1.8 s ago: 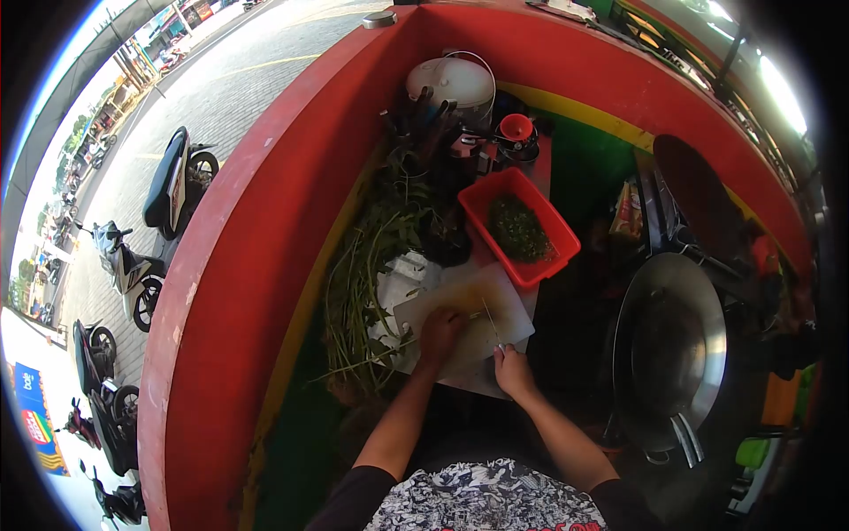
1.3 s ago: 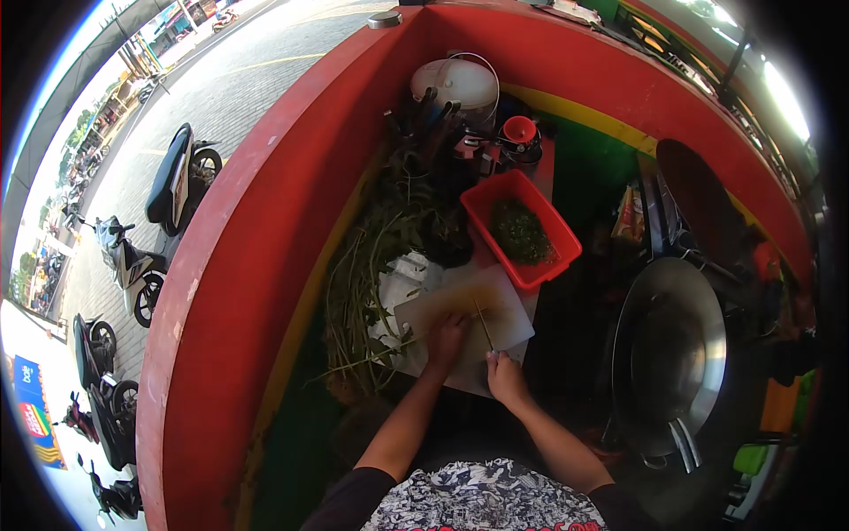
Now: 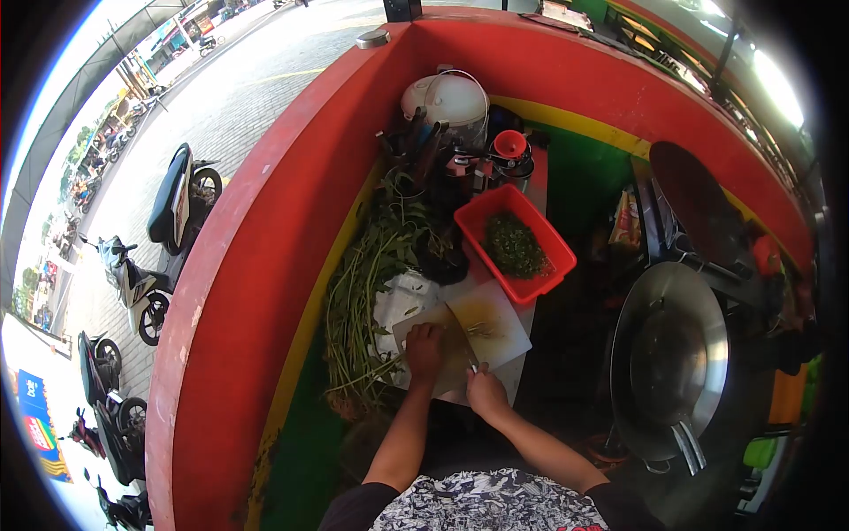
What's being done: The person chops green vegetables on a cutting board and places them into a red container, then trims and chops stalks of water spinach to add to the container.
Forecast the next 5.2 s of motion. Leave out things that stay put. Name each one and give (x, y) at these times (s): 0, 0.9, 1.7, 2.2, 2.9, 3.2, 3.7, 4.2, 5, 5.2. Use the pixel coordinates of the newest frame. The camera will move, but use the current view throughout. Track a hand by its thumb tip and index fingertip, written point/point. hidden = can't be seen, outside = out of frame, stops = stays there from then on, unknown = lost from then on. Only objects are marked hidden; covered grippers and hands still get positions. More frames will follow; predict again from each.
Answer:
steel kitchen knife: (463, 341) (439, 325) (439, 325) (459, 314) (461, 300) (461, 299) (474, 339) (469, 347) (451, 324) (446, 322)
thin green vegetable stalks: (475, 329) (468, 322) (428, 324) (442, 324) (460, 331) (454, 332) (467, 321) (468, 319) (455, 329) (448, 330)
left hand: (437, 335)/(440, 324) (421, 346)/(425, 325) (419, 340)/(419, 318) (434, 330)/(434, 320) (458, 331)/(456, 321) (440, 345)/(448, 332) (448, 329)/(447, 321) (450, 331)/(450, 324) (445, 335)/(432, 320) (443, 337)/(430, 321)
right hand: (468, 369)/(480, 371) (485, 332)/(479, 322) (435, 317)/(437, 304) (466, 345)/(475, 332) (469, 320)/(472, 313) (470, 317)/(472, 312) (480, 363)/(483, 344) (477, 374)/(479, 353) (458, 332)/(461, 321) (451, 334)/(450, 323)

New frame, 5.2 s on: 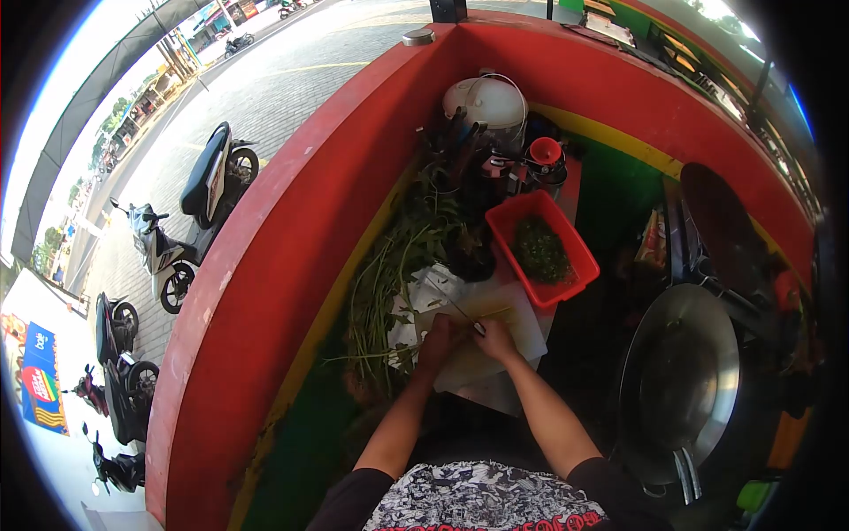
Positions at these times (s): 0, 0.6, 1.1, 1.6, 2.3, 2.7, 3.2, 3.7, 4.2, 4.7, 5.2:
steel kitchen knife: (467, 317) (458, 311) (475, 305) (476, 305) (465, 343) (465, 349) (465, 337) (479, 313) (479, 305) (465, 326) (479, 325)
thin green vegetable stalks: (468, 325) (454, 333) (463, 329) (474, 326) (482, 322) (481, 321) (484, 321) (483, 326) (470, 329) (491, 320) (491, 320)
handful of leafy water spinach: hidden hidden hidden hidden hidden hidden hidden hidden (373, 303) (387, 299) (391, 291)
left hand: (463, 331)/(451, 315) (425, 339)/(431, 328) (426, 344)/(435, 328) (448, 343)/(456, 329) (449, 335)/(453, 326) (451, 336)/(455, 326) (448, 341)/(453, 330) (454, 337)/(453, 325) (464, 334)/(457, 321) (422, 311)/(427, 295) (391, 284)/(395, 279)
right hand: (470, 329)/(470, 318) (481, 329)/(482, 319) (505, 318)/(497, 308) (508, 319)/(498, 308) (474, 367)/(476, 371) (469, 370)/(472, 370) (468, 359)/(471, 361) (478, 338)/(490, 342) (470, 323)/(471, 325) (476, 352)/(484, 354) (485, 351)/(492, 352)

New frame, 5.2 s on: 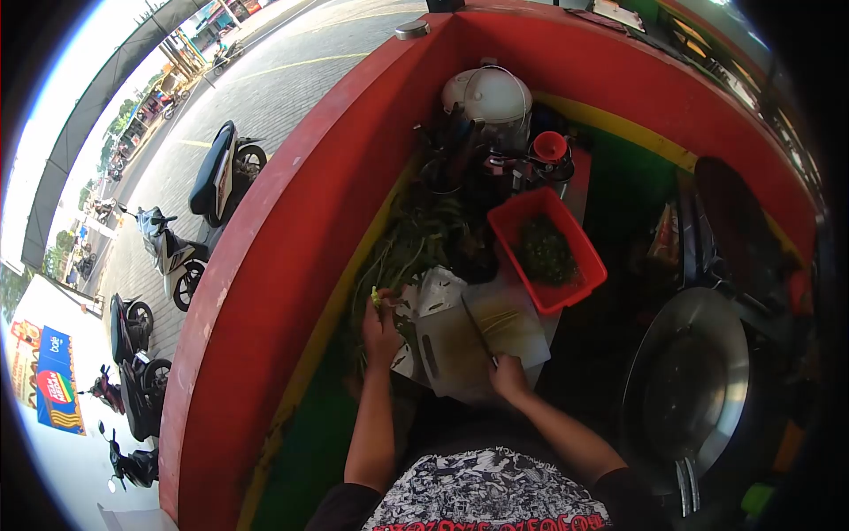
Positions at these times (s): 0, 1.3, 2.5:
steel kitchen knife: (479, 332) (455, 355) (455, 355)
handful of leafy water spinach: (387, 300) (374, 295) (408, 301)
left hand: (385, 296)/(390, 289) (356, 285)/(359, 242) (411, 283)/(416, 270)
right hand: (485, 357)/(493, 359) (521, 325)/(522, 321) (433, 274)/(430, 263)

